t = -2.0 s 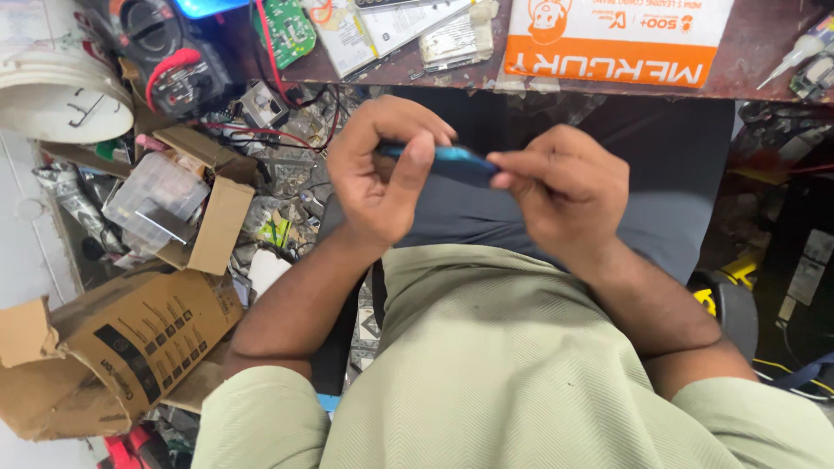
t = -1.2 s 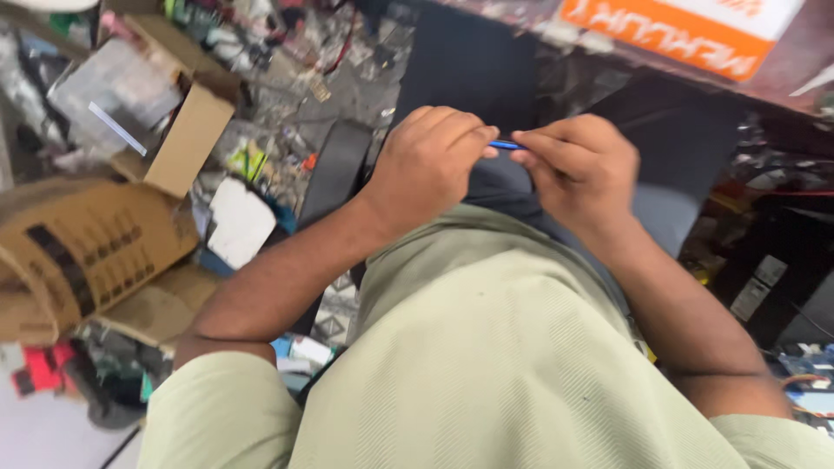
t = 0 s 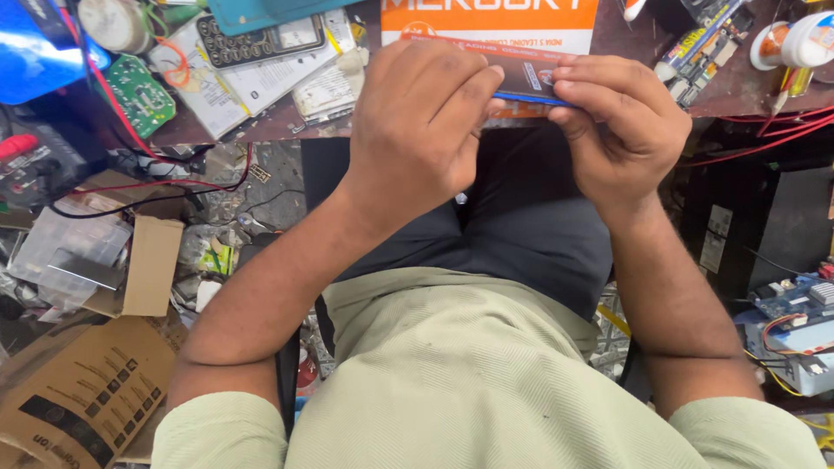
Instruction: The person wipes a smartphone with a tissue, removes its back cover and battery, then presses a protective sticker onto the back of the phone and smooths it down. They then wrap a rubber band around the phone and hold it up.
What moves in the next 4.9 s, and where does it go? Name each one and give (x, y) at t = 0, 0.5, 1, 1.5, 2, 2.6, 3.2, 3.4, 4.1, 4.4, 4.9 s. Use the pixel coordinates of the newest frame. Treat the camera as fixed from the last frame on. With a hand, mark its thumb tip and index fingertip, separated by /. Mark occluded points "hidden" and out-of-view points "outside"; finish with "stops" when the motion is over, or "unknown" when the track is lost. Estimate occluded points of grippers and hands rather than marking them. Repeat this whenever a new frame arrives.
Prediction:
blue smartphone with printed screen film: (511, 76) (508, 73) (518, 75) (536, 95) (557, 113) (498, 60) (502, 69) (507, 68) (538, 84) stops
left hand: (493, 105)/(495, 74) (503, 99)/(511, 76) (538, 105)/(540, 72) (557, 113)/(547, 103) (547, 148)/(530, 115) (424, 33)/outside (477, 70)/(463, 51) (469, 64)/(457, 45) (507, 85)/(500, 79) (507, 85)/(500, 78) (501, 81)/(495, 73)
right hand: (542, 98)/(560, 82) (536, 95)/(554, 87) (555, 95)/(577, 84) (574, 121)/(604, 88) (556, 142)/(597, 102) (539, 78)/(560, 56) (501, 81)/(507, 72) (517, 90)/(530, 65) (553, 106)/(571, 80) (557, 96)/(576, 86) (580, 107)/(601, 91)

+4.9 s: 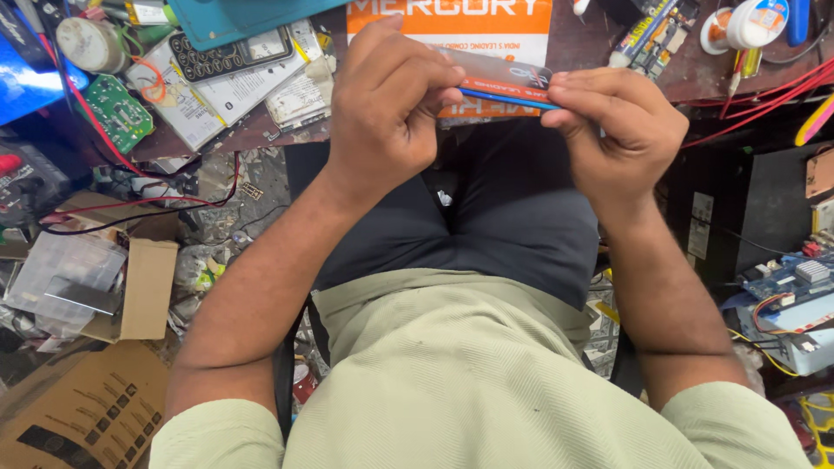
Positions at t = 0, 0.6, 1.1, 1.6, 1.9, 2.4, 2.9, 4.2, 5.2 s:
blue smartphone with printed screen film: (498, 81) (475, 73) (465, 71) (487, 78) (479, 105) (460, 144) (454, 140) (461, 108) (477, 128)
left hand: (461, 83)/(454, 75) (463, 81)/(458, 76) (460, 77)/(460, 70) (436, 55)/(425, 46) (409, 74)/(406, 59) (342, 86)/(370, 72) (323, 98)/(348, 74) (475, 143)/(458, 73) (484, 162)/(476, 144)
right hand: (539, 103)/(557, 86) (488, 89)/(495, 79) (477, 88)/(485, 69) (525, 112)/(552, 70) (506, 152)/(538, 110) (494, 191)/(536, 179) (500, 189)/(547, 167) (480, 138)/(529, 115) (484, 168)/(509, 143)

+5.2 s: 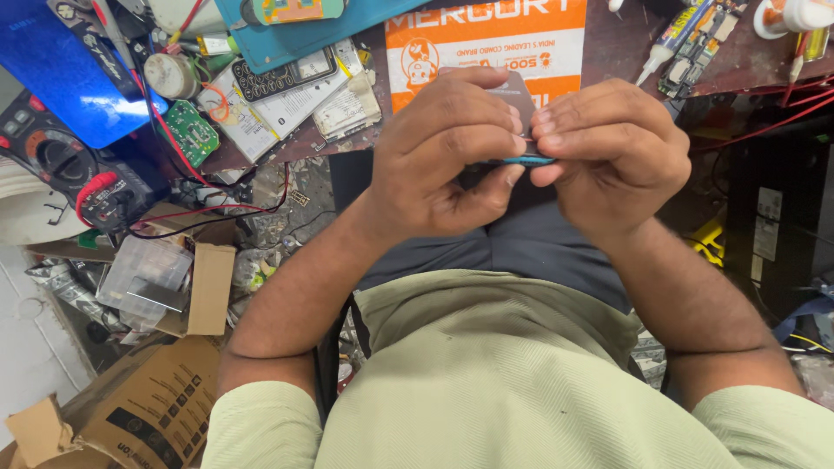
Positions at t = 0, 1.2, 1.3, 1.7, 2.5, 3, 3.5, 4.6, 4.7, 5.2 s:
blue smartphone with printed screen film: (515, 128) (497, 96) (511, 96) (544, 149) (543, 243) (544, 259) (571, 229) (591, 97) (579, 115) (520, 182)
left hand: (523, 160)/(514, 143) (493, 148)/(457, 109) (489, 141)/(471, 98) (485, 184)/(465, 145) (430, 268)/(453, 255) (421, 283)/(447, 269) (486, 266)/(497, 271) (530, 221)/(546, 174) (532, 198)/(527, 137) (482, 153)/(466, 102)
right hand: (523, 166)/(548, 141) (524, 102)/(524, 89) (540, 106)/(544, 92) (611, 185)/(650, 78) (664, 306)/(685, 242) (675, 319)/(692, 252) (725, 245)/(717, 199) (656, 93)/(577, 60) (644, 111)/(569, 69) (591, 169)/(492, 129)

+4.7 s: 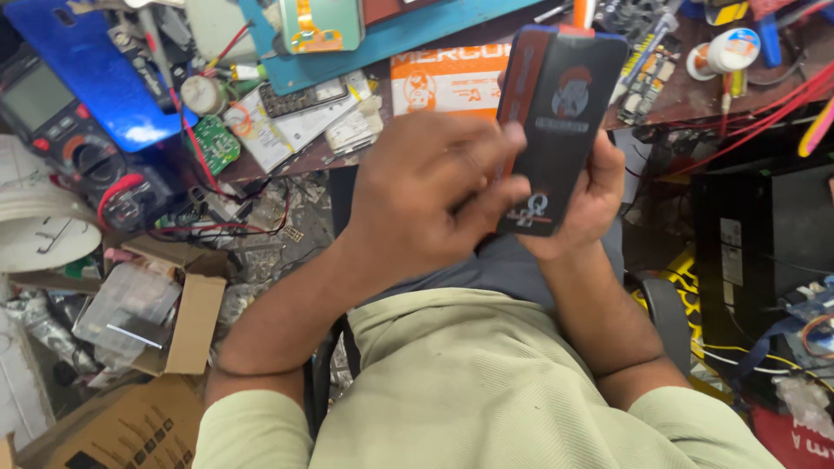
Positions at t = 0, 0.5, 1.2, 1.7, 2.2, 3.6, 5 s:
blue smartphone with printed screen film: (554, 130) (507, 185) (508, 193) (560, 123) (566, 139) (570, 122) (522, 50)
left hand: (517, 192)/(511, 137) (474, 154)/(461, 111) (497, 175)/(483, 122) (486, 223)/(484, 103) (490, 229)/(499, 113) (510, 213)/(506, 115) (516, 171)/(463, 32)
right hand: (609, 134)/(544, 100) (567, 178)/(481, 146) (561, 180)/(470, 161) (613, 110)/(564, 115) (625, 124)/(582, 132) (642, 99)/(575, 107) (567, 52)/(501, 46)

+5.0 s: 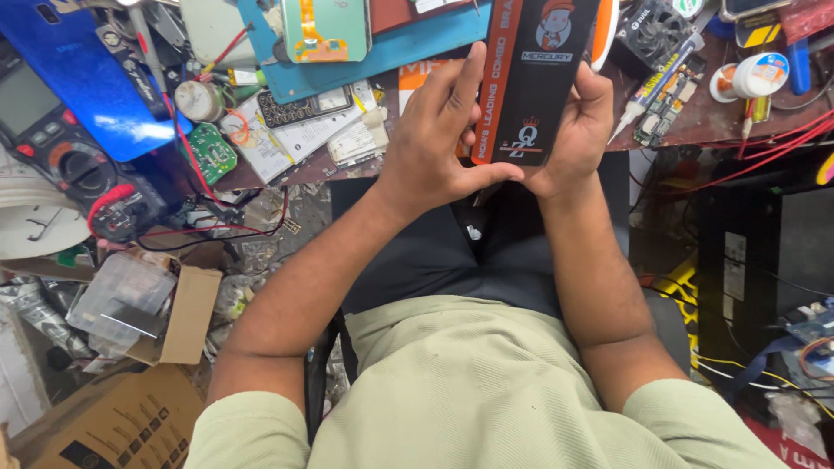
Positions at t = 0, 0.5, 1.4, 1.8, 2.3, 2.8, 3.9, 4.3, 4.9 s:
left hand: (523, 186)/(476, 44) (522, 182)/(473, 41) (521, 188)/(475, 42) (520, 192)/(476, 43) (520, 190)/(475, 43) (523, 189)/(477, 47) (522, 189)/(479, 47) (525, 188)/(481, 46) (535, 173)/(494, 36)
right hand: (583, 65)/(514, 57) (581, 73)/(523, 69) (578, 66)/(497, 66) (579, 70)/(502, 59) (578, 67)/(501, 59) (577, 68)/(504, 63) (580, 69)/(504, 64) (614, 69)/(518, 54) (557, 77)/(542, 66)

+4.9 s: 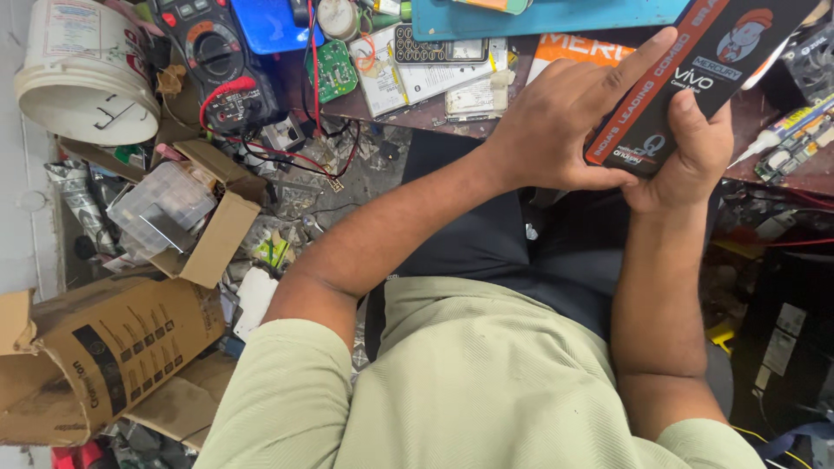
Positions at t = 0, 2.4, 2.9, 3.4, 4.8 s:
blue smartphone with printed screen film: (688, 72) (634, 108) (628, 108) (634, 108) (649, 121)
right hand: (691, 93)/(674, 79) (651, 102)/(675, 74) (648, 102)/(670, 74) (633, 103)/(657, 80) (539, 172)/(542, 158)

